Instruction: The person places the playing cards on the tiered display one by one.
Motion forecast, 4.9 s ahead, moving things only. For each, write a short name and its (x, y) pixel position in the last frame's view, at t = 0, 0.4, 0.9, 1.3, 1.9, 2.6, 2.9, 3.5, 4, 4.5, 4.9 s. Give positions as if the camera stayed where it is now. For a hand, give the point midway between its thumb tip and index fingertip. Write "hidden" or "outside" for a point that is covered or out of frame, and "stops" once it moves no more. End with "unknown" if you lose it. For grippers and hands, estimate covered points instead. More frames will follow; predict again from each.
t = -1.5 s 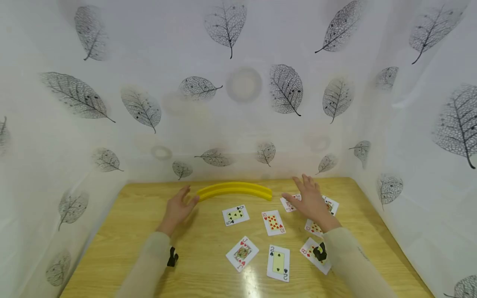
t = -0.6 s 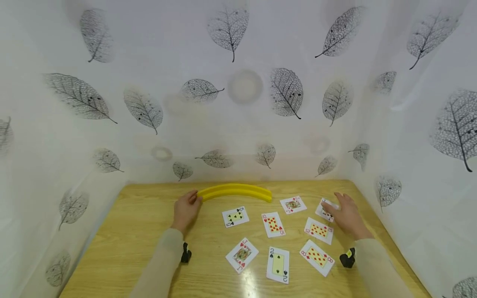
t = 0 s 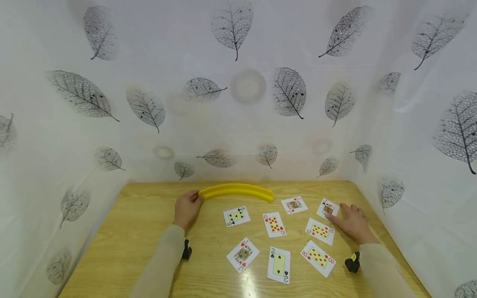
jack of clubs playing card: (328, 209) (328, 209) (329, 208) (329, 208) (328, 208) (329, 208) (329, 208) (329, 209) (329, 206) (331, 205) (325, 199)
right hand: (335, 210) (335, 210) (335, 209) (336, 209) (335, 209) (335, 209) (335, 210) (336, 210) (335, 206) (340, 203) (330, 200)

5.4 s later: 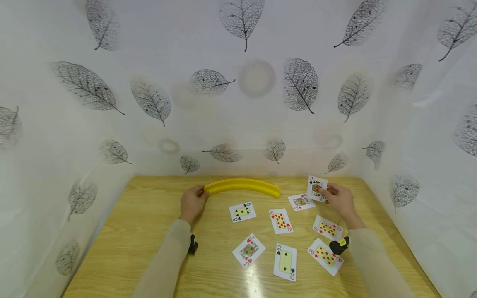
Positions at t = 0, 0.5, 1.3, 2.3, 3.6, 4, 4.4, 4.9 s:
jack of clubs playing card: (317, 189) (301, 184) (274, 181) (242, 176) (215, 175) stops
right hand: (322, 188) (307, 183) (280, 179) (247, 174) (219, 171) stops

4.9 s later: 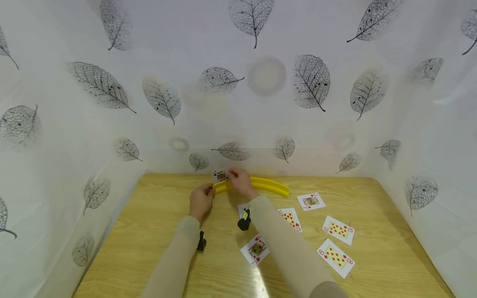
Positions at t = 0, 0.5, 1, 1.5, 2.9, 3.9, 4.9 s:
right hand: (227, 172) (227, 173) (228, 171) (240, 171) (305, 186) (316, 201) (320, 201)

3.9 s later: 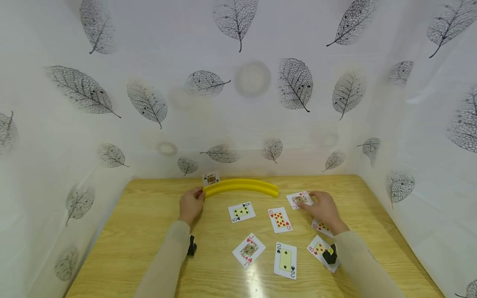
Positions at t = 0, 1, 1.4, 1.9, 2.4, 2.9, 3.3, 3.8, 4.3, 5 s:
jack of diamonds playing card: (300, 199) (298, 201) (299, 199) (298, 200) (299, 198) (298, 199) (299, 197) (299, 192) (289, 188) (270, 186)
right hand: (304, 199) (308, 199) (305, 201) (305, 201) (304, 199) (306, 198) (306, 197) (303, 194) (294, 190) (276, 187)

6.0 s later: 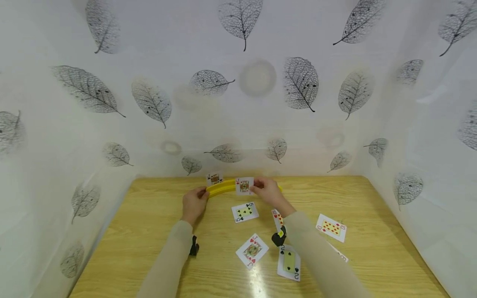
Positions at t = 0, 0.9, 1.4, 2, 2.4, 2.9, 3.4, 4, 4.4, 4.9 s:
jack of diamonds playing card: (244, 186) (231, 187) (224, 184) (220, 183) stops
right hand: (251, 187) (236, 185) (230, 180) (226, 180) (225, 180) (224, 183) (224, 184) (230, 186) (240, 190) (247, 203)

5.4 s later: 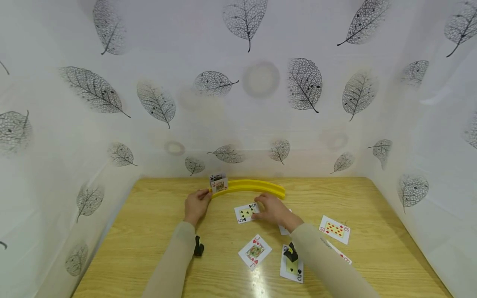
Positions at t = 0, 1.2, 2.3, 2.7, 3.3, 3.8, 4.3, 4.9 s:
five of clubs playing card: (247, 213) (249, 213) (251, 207) (250, 198) (248, 186) (244, 181) (243, 178) (239, 174)
right hand: (253, 209) (254, 214) (254, 203) (255, 198) (252, 189) (249, 184) (248, 180) (246, 178)

